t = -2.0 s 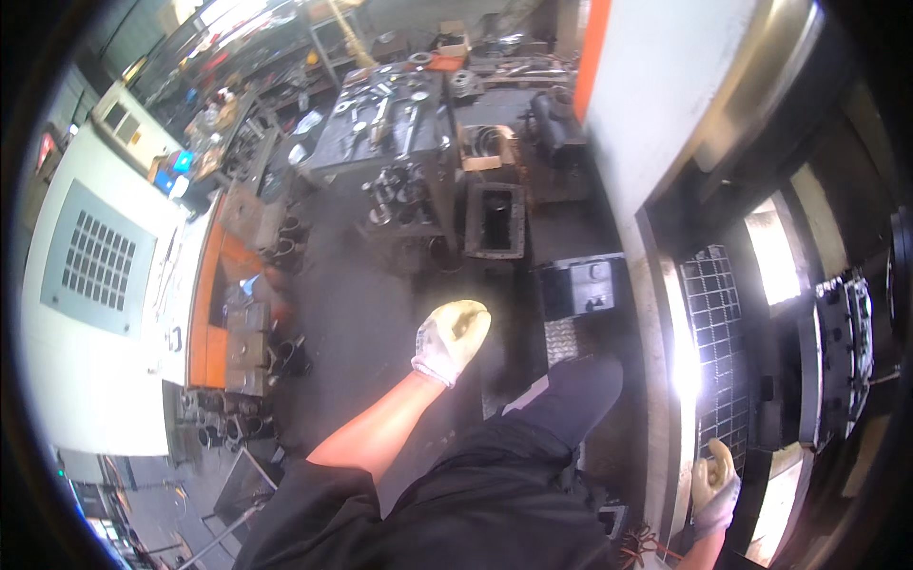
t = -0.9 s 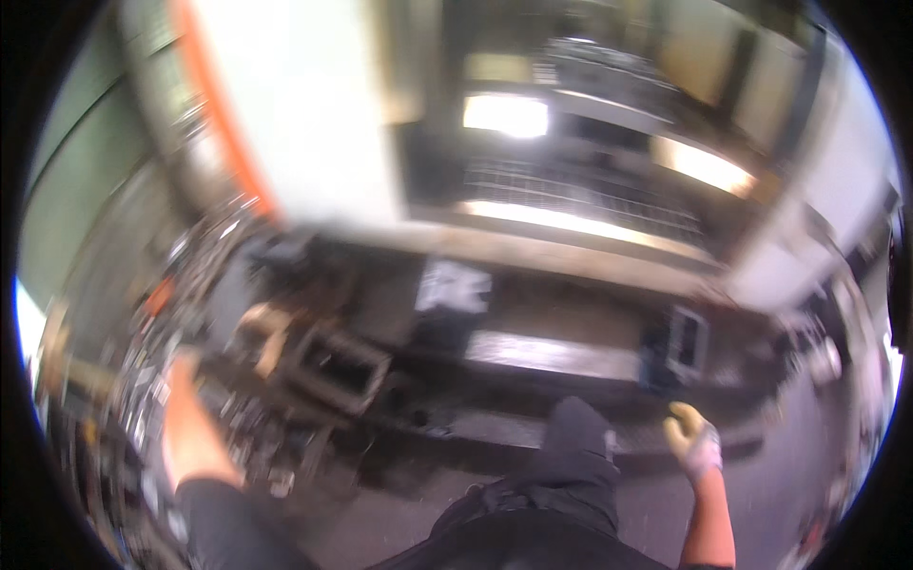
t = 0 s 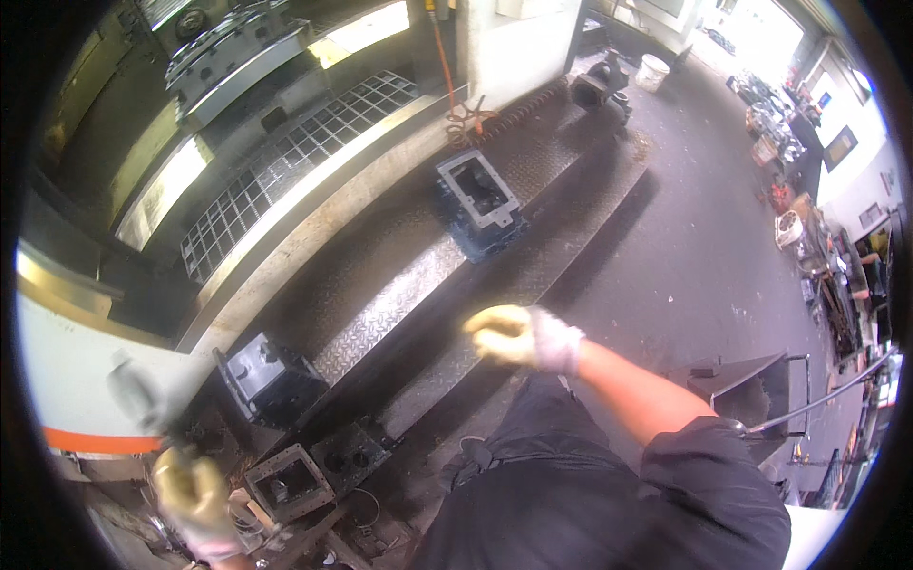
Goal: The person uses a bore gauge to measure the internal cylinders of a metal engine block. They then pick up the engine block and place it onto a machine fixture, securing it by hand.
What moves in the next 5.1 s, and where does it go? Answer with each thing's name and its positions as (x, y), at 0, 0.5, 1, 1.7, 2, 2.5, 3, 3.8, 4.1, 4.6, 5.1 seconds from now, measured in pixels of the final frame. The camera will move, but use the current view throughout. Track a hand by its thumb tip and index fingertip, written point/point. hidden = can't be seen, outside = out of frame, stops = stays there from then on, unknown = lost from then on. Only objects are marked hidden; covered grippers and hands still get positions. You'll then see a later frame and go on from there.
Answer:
long bore gauge with white dial: (177, 453) (561, 198) (632, 243) (594, 262) (567, 254) (498, 197) (482, 195) stops
dark blue metal engine block: (479, 204) (479, 204) (464, 191) (441, 214) (415, 239) (407, 244) (405, 240) (404, 248) (400, 251) (405, 244) (404, 245)
left hand: (180, 480)/(158, 460) (546, 240)/(541, 208) (495, 193)/(462, 194) (463, 229)/(447, 225) (409, 266)/(403, 248) (405, 231)/(400, 252) (404, 233)/(402, 249) (398, 239)/(398, 257) (392, 249)/(392, 249) (396, 231)/(396, 250) (392, 236)/(394, 254)
right hand: (467, 342)/(455, 332) (549, 208)/(531, 210) (642, 235)/(634, 244) (605, 249)/(598, 259) (578, 243)/(571, 251) (506, 194)/(498, 197) (486, 192)/(477, 196) stops

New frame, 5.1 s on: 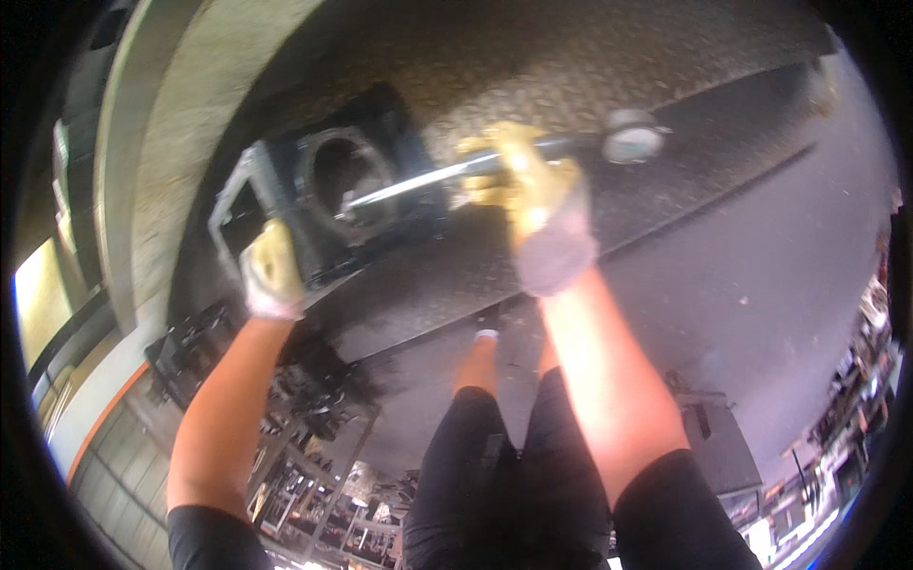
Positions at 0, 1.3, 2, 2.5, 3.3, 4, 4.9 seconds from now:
long bore gauge with white dial: (492, 162) (499, 125) (486, 115) (527, 130) (455, 116) (469, 116) (469, 133)
dark blue metal engine block: (325, 192) (293, 211) (273, 197) (309, 202) (321, 203) stops
left hand: (268, 226)/(284, 251) (234, 224)/(260, 215) (259, 232)/(255, 208) (251, 222)/(277, 218) (293, 226)/(300, 256) (294, 229)/(297, 256) (287, 235)/(291, 257)
right hand: (509, 127)/(485, 139) (475, 115)/(463, 142) (456, 117)/(452, 142) (499, 106)/(501, 132) (464, 55)/(464, 87) (473, 59)/(470, 90) (471, 81)/(462, 107)

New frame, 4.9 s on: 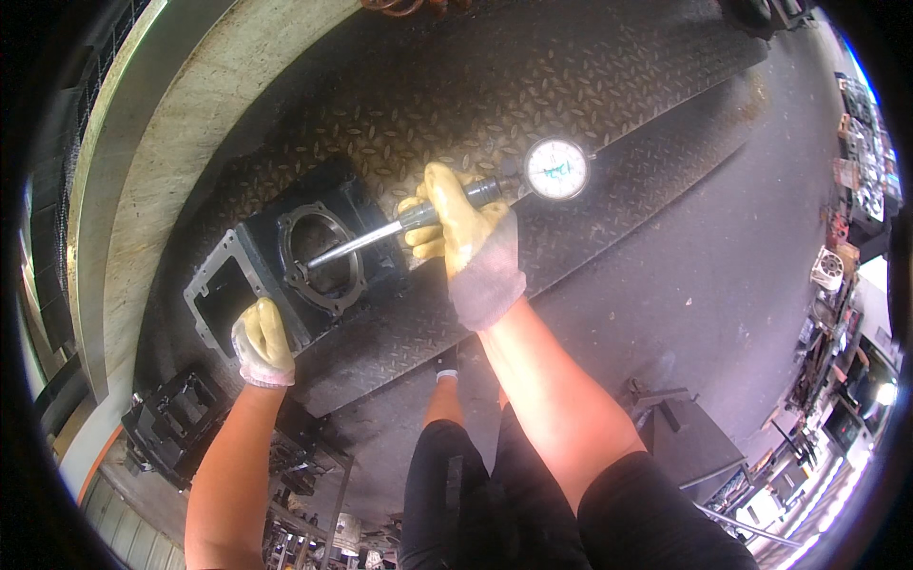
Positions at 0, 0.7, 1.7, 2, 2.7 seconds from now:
long bore gauge with white dial: (432, 212) (430, 213) (695, 370) (490, 504) outside
dark blue metal engine block: (292, 268) (292, 266) (256, 321) (257, 342) (257, 342)
left hand: (267, 305)/(270, 325) (269, 315)/(267, 296) (289, 319)/(287, 327) outside/(395, 546) outside
right hand: (432, 167)/(424, 188) (434, 167)/(423, 192) (749, 306)/(730, 337) (477, 487)/(463, 490) outside

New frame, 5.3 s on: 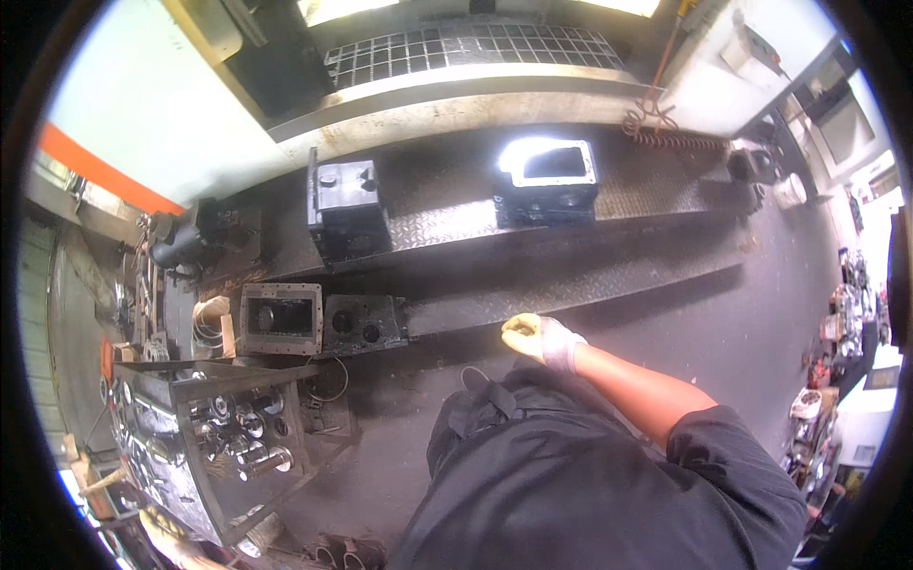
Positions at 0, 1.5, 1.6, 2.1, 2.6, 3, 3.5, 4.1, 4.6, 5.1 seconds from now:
small bore gauge with yellow dial: hidden (619, 382) (612, 386) (599, 389) (596, 387) (592, 357) (559, 340) (527, 227) (514, 227) (514, 225)
dark blue metal engine block: (546, 181) (549, 177) (548, 178) (568, 186) (570, 196) (576, 177) (443, 186) hidden hidden hidden
left hand: (146, 511)/(158, 502) (543, 206)/(525, 189) (543, 205)/(523, 190) (573, 205)/(547, 197) (576, 210)/(563, 208) (561, 143)/(559, 163) (420, 145)/(422, 161) unknown
right hand: (507, 338)/(510, 332) (642, 322)/(633, 327) (638, 324)/(628, 329) (631, 329)/(621, 335) (630, 331)/(621, 335) (623, 297)/(613, 303) (597, 269)/(588, 271) (560, 187)/(555, 185) (549, 182)/(545, 179) (547, 181)/(542, 178)

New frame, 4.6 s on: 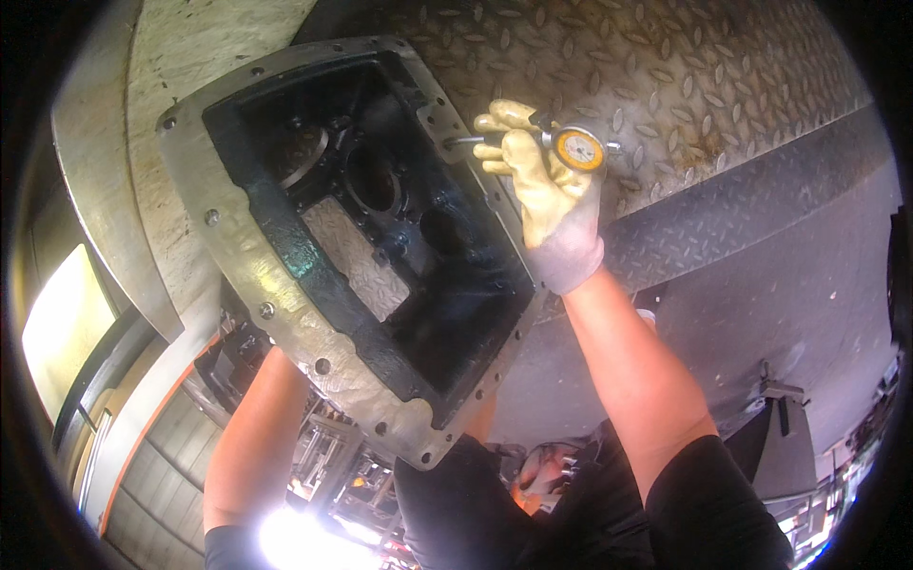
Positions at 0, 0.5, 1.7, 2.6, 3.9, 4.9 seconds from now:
small bore gauge with yellow dial: (534, 140) (525, 139) (533, 110) (537, 123) (517, 101) (522, 83)
right hand: (512, 136)/(502, 111) (504, 138)/(491, 115) (512, 109)/(503, 103) (523, 120)/(504, 108) (489, 109)/(486, 83) (492, 73)/(476, 74)

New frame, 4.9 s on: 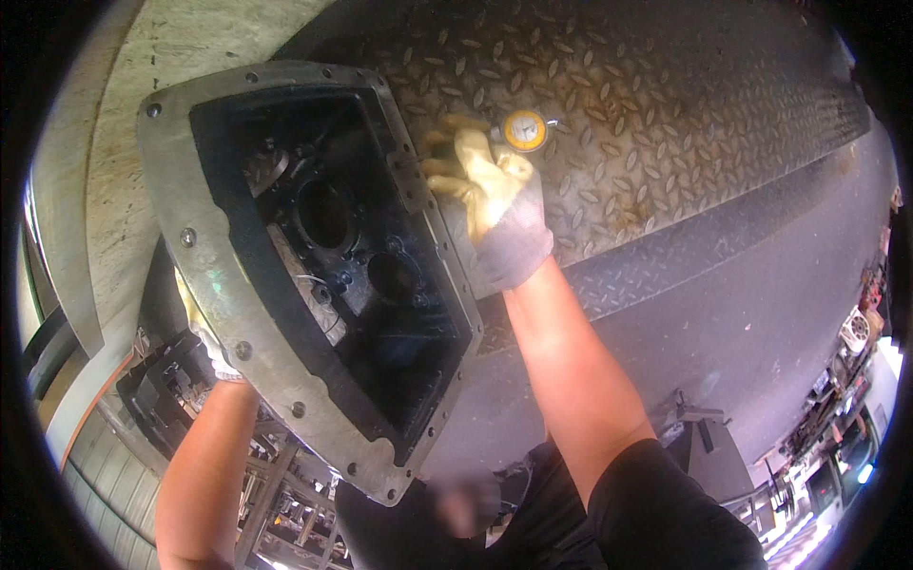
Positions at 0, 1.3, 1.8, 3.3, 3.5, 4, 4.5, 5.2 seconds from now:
small bore gauge with yellow dial: (488, 142) (690, 473) outside outside outside hidden hidden hidden
dark blue metal engine block: hidden (312, 315) (312, 315) (312, 315) (312, 315) (312, 315) (312, 315) (304, 281)
right hand: (464, 130)/(446, 127) (675, 483)/(661, 468) outside (334, 569)/(328, 554) (353, 562)/(351, 544) (555, 491)/(574, 476) (437, 461)/(488, 390) (375, 387)/(411, 319)

